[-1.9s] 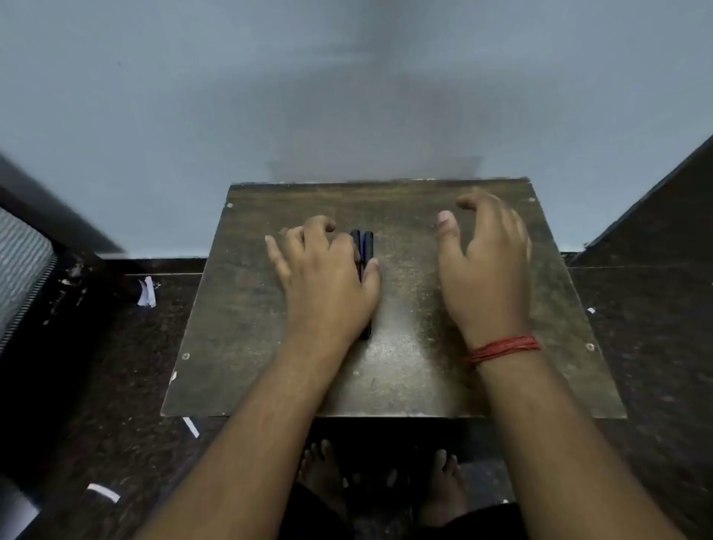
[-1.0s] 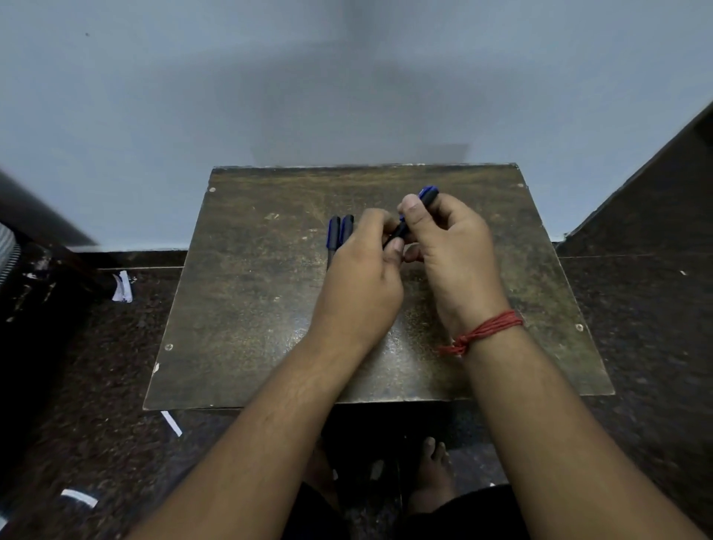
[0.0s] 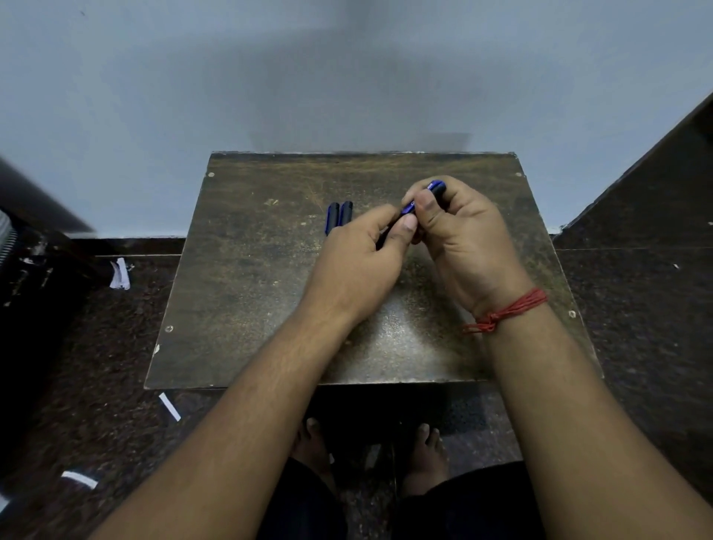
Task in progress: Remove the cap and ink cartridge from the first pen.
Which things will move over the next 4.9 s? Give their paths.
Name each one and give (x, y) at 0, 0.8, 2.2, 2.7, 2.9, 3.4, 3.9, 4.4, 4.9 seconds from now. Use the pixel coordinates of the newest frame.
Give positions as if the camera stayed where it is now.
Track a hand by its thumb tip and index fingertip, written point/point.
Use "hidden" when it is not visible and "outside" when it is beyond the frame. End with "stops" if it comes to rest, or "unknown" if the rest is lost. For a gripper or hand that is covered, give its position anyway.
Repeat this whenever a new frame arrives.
dark pen barrel: (384, 236) (350, 218) (389, 224) (390, 219) stops
dark pen cap with blue clip: (424, 196) (401, 235) (407, 251) stops
blue-tipped pen grip section: hidden (369, 182) (419, 212) (416, 204) (419, 201) (415, 204) stops
left hand: (408, 214)/(414, 239) (362, 202)/(370, 205) (397, 220)/(394, 235) (388, 218)/(395, 229) (389, 219)/(399, 224) (389, 220)/(400, 228) (388, 217)/(400, 220) stops
right hand: (414, 191)/(407, 203) (382, 238)/(415, 228) (412, 212)/(408, 201) (409, 197)/(422, 182) (408, 201)/(423, 187) (417, 203)/(436, 174) (416, 192)/(438, 171) stops

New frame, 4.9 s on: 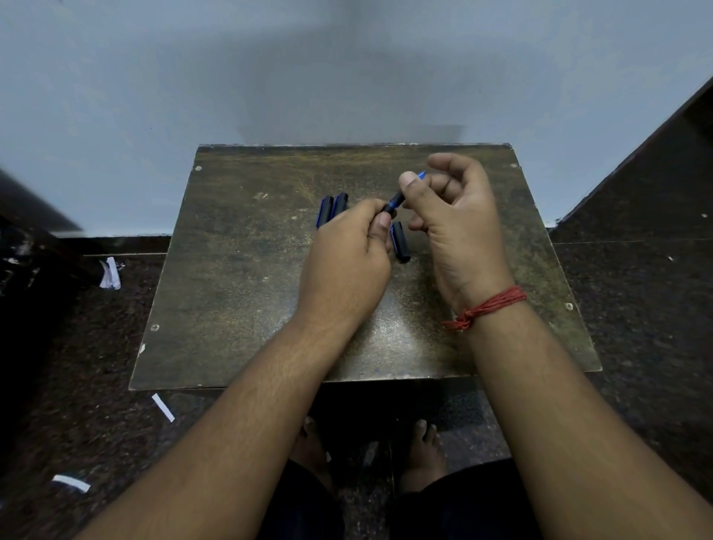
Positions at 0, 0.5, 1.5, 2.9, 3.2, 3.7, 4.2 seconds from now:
dark pen barrel: (385, 208) (386, 210) (382, 207) (359, 196) (381, 203) stops
blue-tipped pen grip section: (405, 190) (406, 192) (482, 157) (392, 256) stops
blue ink cartridge: hidden hidden (404, 187) (378, 173) (406, 181) (502, 171) (502, 202)
left hand: (381, 211)/(395, 213) (381, 212)/(394, 217) (374, 209)/(394, 193) (356, 198)/(374, 182) (374, 207)/(394, 190) (375, 211)/(394, 198) (373, 213)/(390, 199)
right hand: (406, 177)/(429, 162) (404, 183)/(425, 168) (491, 157)/(511, 148) (422, 173)/(416, 183) (393, 188)/(395, 194) (533, 150)/(529, 153) (506, 204)/(511, 210)

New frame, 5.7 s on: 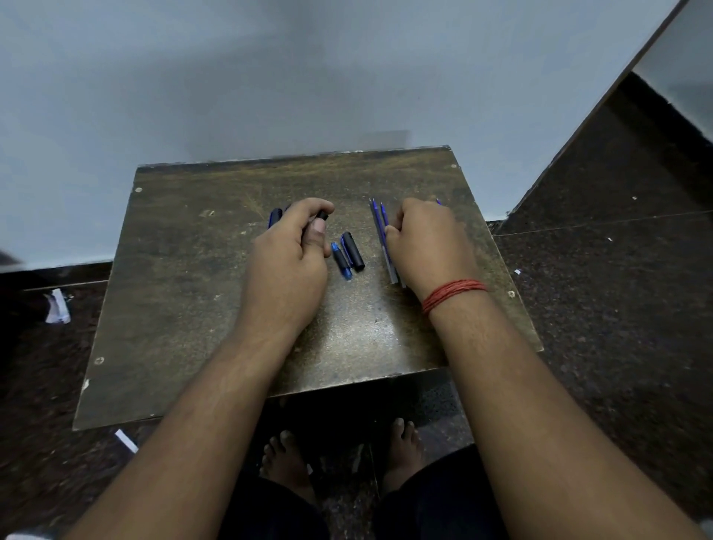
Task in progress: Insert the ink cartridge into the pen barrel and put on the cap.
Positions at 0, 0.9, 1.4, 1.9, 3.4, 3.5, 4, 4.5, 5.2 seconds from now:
dark pen barrel: (321, 215) (327, 217) (333, 220) (329, 225) (301, 218) (312, 221) (300, 218) (292, 215) (317, 223)
blue-tipped pen grip section: (341, 261) (341, 261) (341, 261) (341, 261) (341, 261) (341, 261) (341, 261) (322, 249) (390, 170)
blue ink cartridge: (385, 218) (393, 222) (371, 201) (384, 179) (323, 187) (331, 201) (321, 189) (313, 185) (343, 198)
left hand: (315, 219)/(333, 206) (323, 223)/(341, 208) (330, 224)/(342, 222) (330, 227)/(340, 227) (306, 217)/(316, 214) (316, 220)/(325, 218) (304, 216)/(316, 213) (296, 216)/(305, 209) (319, 224)/(328, 221)
right hand: (393, 219)/(398, 224) (397, 214)/(403, 228) (374, 189)/(375, 176) (392, 174)/(393, 165) (342, 187)/(343, 197) (346, 174)/(342, 193) (347, 187)/(355, 201) (322, 246)/(338, 245) (398, 165)/(404, 160)

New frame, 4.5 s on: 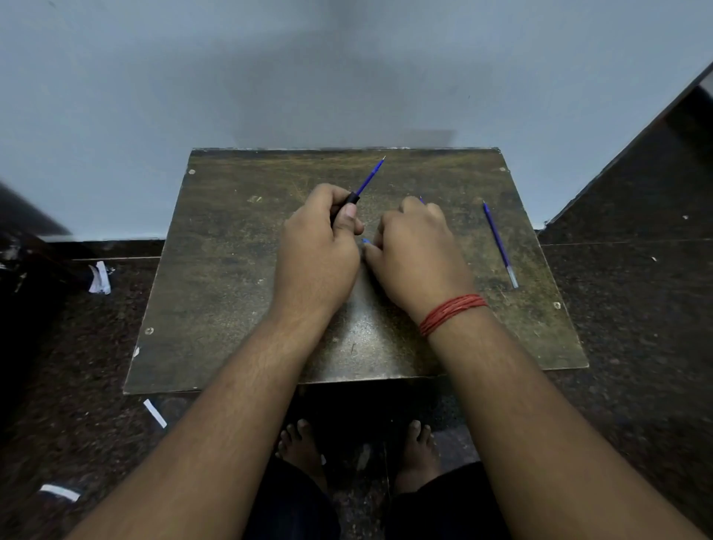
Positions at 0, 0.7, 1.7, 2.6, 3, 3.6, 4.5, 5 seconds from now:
dark pen barrel: (342, 206) (366, 216) (364, 221) stops
blue-tipped pen grip section: (367, 243) (447, 168) (400, 194) (404, 201) (402, 198) stops
blue ink cartridge: (370, 177) (396, 193) hidden hidden hidden hidden hidden hidden
left hand: (345, 207)/(355, 201) (368, 217)/(376, 215) (372, 219)/(380, 217) (378, 221)/(387, 220) stops
right hand: (366, 239)/(381, 240) (453, 164)/(461, 158) (410, 194)/(410, 175) (398, 191)/(406, 192) (400, 194)/(402, 188) (401, 186)/(412, 193) (411, 182)/(404, 178) (411, 185)/(399, 179)

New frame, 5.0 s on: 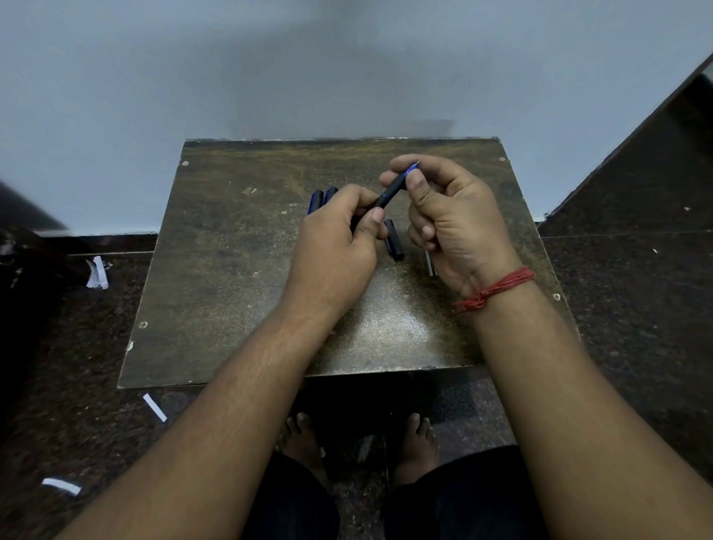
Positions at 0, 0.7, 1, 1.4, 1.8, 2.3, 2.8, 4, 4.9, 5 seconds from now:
dark pen barrel: (362, 214) (359, 215) (332, 199) (332, 200) (356, 208) (363, 215) (355, 216) (391, 203) (465, 214) (465, 215)
dark pen cap with blue clip: (394, 241) (394, 241) (394, 241) (385, 215) (442, 166) (443, 161) (394, 181) (402, 157) (453, 197) (452, 196)
blue-tipped pen grip section: (399, 183) (393, 186) (362, 168) (363, 171) (385, 182) (399, 190) hidden hidden hidden hidden
left hand: (375, 210)/(384, 206) (371, 211)/(377, 211) (342, 198)/(351, 196) (342, 198)/(349, 196) (362, 207)/(367, 206) (373, 212)/(379, 213) (365, 215)/(373, 212) (382, 212)/(384, 200) (332, 212)/(323, 217) (336, 216)/(323, 219)
right hand: (408, 175)/(396, 168) (402, 173)/(400, 179) (386, 212)/(398, 204) (379, 213)/(380, 206) (459, 150)/(456, 147) (461, 147)/(460, 144) (402, 174)/(403, 166) (388, 176)/(401, 181) (454, 202)/(472, 205) (457, 194)/(475, 199)

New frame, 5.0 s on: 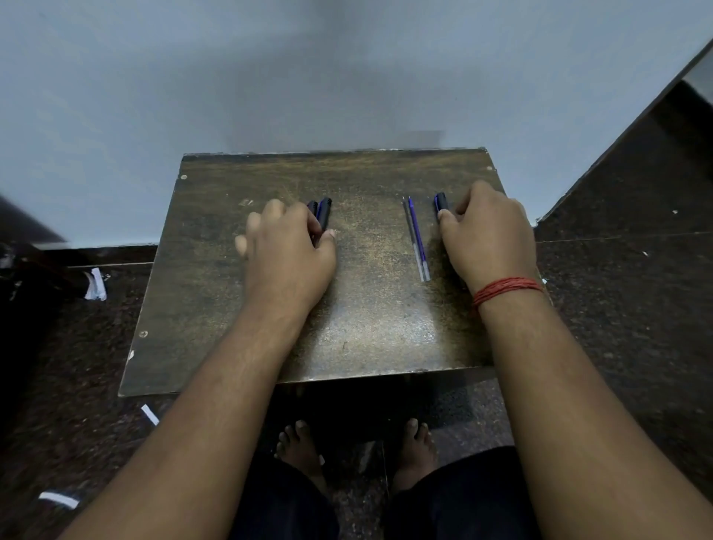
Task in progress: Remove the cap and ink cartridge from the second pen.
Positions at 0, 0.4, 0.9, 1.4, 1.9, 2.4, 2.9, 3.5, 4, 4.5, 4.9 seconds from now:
dark pen barrel: (449, 224) (450, 230) (453, 240) (453, 240) (453, 240) (453, 240) (453, 240) hidden hidden hidden hidden
dark pen with blue tip: (321, 227) (322, 236) (356, 230) (353, 223) (352, 231) (328, 206) (332, 204) (359, 219) (369, 219) (376, 211) (373, 208)
dark pen cap with blue clip: (324, 212) (325, 215) (378, 197) (372, 204) (383, 193) (378, 219) (362, 229) (366, 252) stops
left hand: (329, 226)/(317, 229) (330, 232)/(310, 230) (360, 226)/(347, 229) (363, 217)/(358, 229) (373, 215)/(366, 233) (330, 208)/(342, 201) (336, 205)/(348, 197) (359, 217)/(364, 204) (372, 214)/(375, 219) (366, 211)/(377, 229) (362, 210)/(375, 227)
right hand: (446, 203)/(463, 207) (433, 187)/(441, 196) (375, 191)/(379, 203) (366, 204)/(362, 216) (380, 195)/(373, 194) (372, 212)/(393, 200) (352, 222)/(368, 221) (379, 183)/(384, 210) (391, 199)/(391, 206) (382, 186)/(404, 181) (389, 185)/(408, 172)

